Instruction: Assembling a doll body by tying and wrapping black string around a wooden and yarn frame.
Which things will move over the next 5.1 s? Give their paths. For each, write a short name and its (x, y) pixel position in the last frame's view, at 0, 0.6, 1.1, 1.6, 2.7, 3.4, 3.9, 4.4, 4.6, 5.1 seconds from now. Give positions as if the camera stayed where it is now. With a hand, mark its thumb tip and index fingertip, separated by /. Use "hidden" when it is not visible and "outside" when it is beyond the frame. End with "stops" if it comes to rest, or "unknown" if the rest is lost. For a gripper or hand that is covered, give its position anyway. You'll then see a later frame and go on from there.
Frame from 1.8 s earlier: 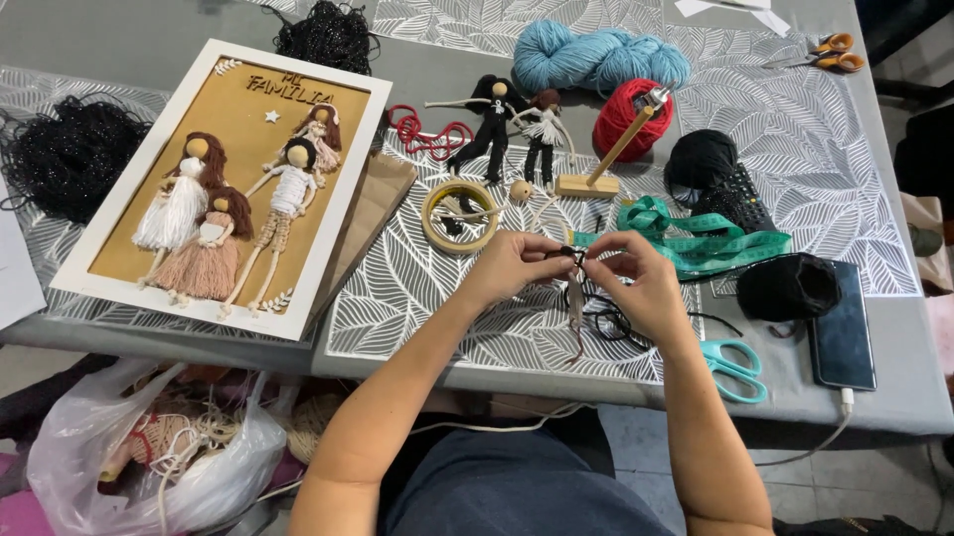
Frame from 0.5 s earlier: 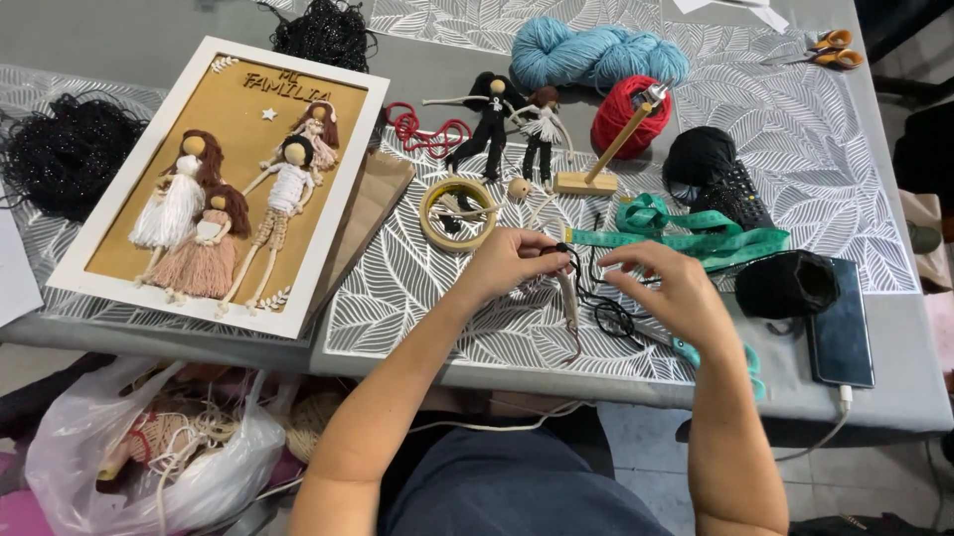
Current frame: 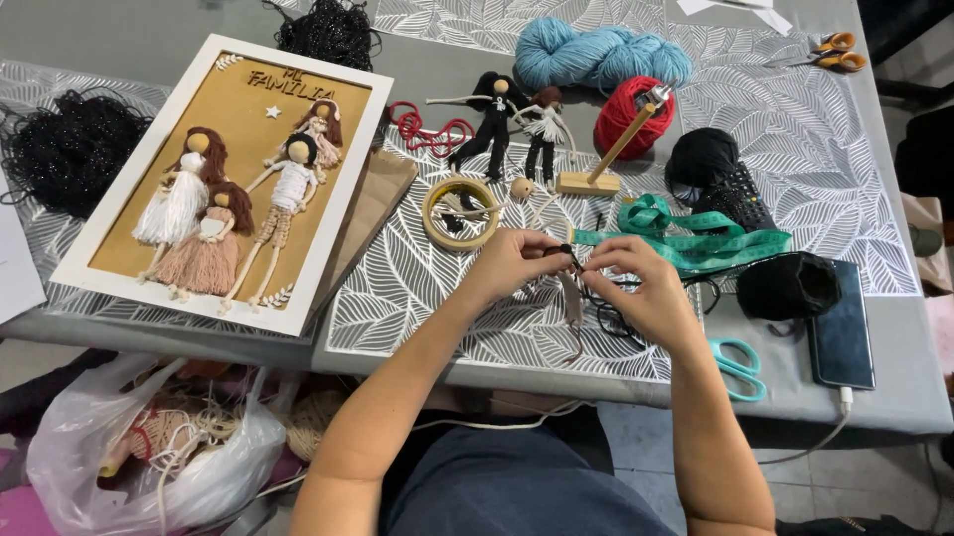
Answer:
beige cord doll with wooden bead head: (566, 270) (569, 270) (568, 271) (568, 271) (568, 273) (561, 271) (553, 272) (546, 279) stops
black string: (583, 265) (578, 257) (578, 254) (584, 254) (580, 257) (562, 256) (556, 270) stops
left hand: (570, 262)/(571, 252) (579, 266)/(571, 251) (581, 263)/(573, 246) (581, 261)/(574, 242) (564, 264)/(561, 261) (523, 274)/(525, 258) (565, 331)/(552, 307) (523, 268)/(526, 266) (520, 265)/(523, 267) (519, 262)/(522, 267)
right hand: (584, 280)/(584, 270) (578, 271)/(586, 248) (577, 262)/(585, 246) (582, 263)/(593, 244) (573, 262)/(585, 243) (564, 259)/(571, 230) (576, 285)/(581, 237) (581, 286)/(584, 248) (637, 280)/(642, 241) (582, 289)/(585, 277)

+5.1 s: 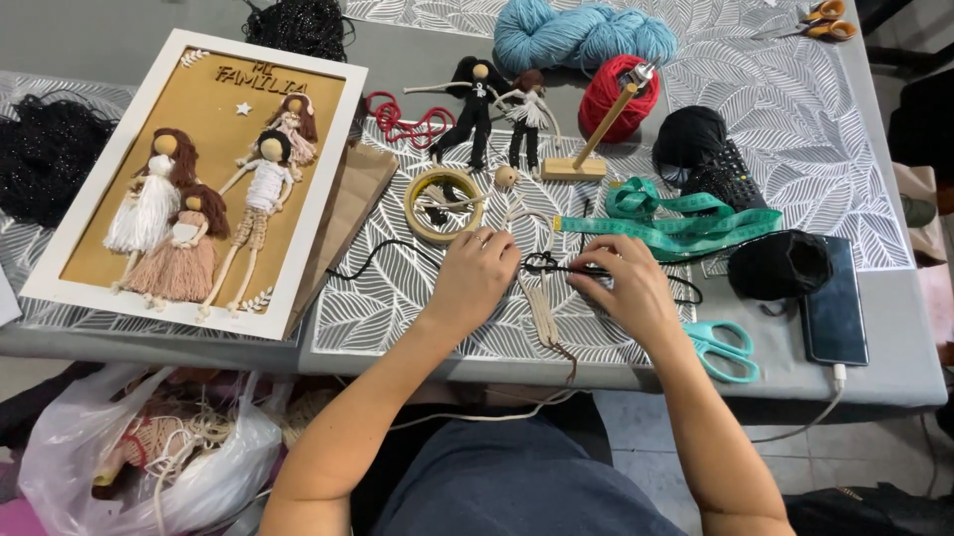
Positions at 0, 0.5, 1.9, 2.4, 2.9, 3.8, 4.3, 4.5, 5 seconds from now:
black string: (544, 264) (545, 260) (550, 261) (548, 264) (549, 265) (551, 265) (554, 257) (556, 255) (562, 252)
left hand: (507, 254)/(510, 260) (493, 249)/(496, 261) (539, 257)/(539, 260) (535, 266)/(539, 261) (533, 262)/(527, 261) (534, 263)/(532, 261) (544, 260)/(541, 240) (559, 267)/(553, 254) (547, 244)/(549, 246)
right hand: (572, 279)/(575, 267) (586, 269)/(596, 267) (558, 265)/(555, 256) (559, 264)/(567, 260) (568, 264)/(577, 264) (572, 270)/(582, 266) (567, 260)/(572, 256) (568, 259)/(569, 254) (604, 257)/(602, 252)

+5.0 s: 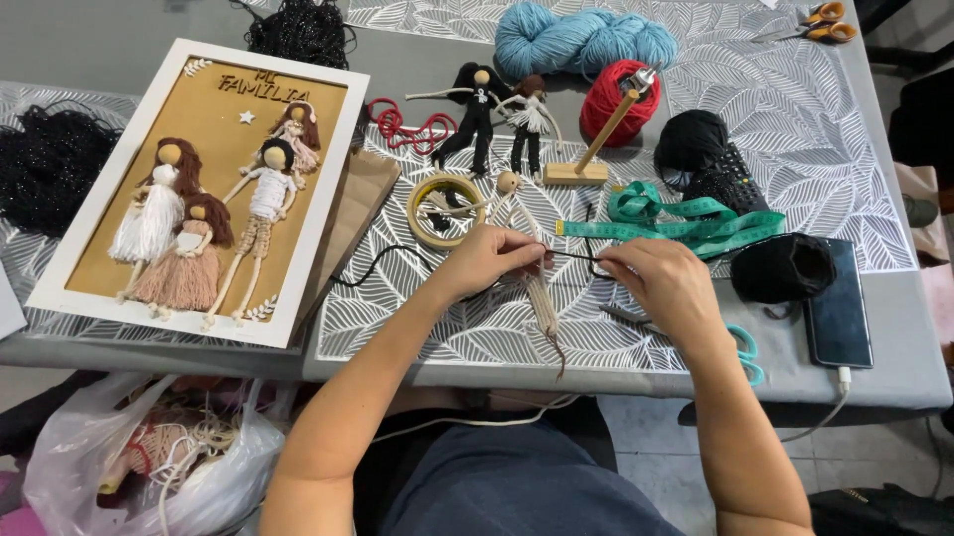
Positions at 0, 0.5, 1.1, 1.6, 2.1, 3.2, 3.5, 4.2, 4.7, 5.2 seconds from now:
black string: (560, 255) (545, 259) (545, 255) (547, 250) (549, 252) (543, 256) (540, 254) (540, 252) (540, 251) (549, 251)
left hand: (545, 247)/(547, 249) (546, 244)/(545, 244) (547, 247)/(545, 244) (540, 256)/(540, 262) (545, 253)/(552, 268) (513, 284)/(502, 248) (497, 261)/(496, 241) (527, 270)/(534, 260) (528, 261)/(538, 248) (546, 254)/(538, 239)
right hand: (602, 260)/(600, 254) (542, 268)/(554, 255) (544, 262)/(557, 253) (547, 258)/(569, 250) (550, 258)/(572, 252) (547, 263)/(569, 256) (546, 263)/(566, 254) (542, 261)/(563, 252) (539, 265)/(560, 255) (564, 245)/(586, 220)

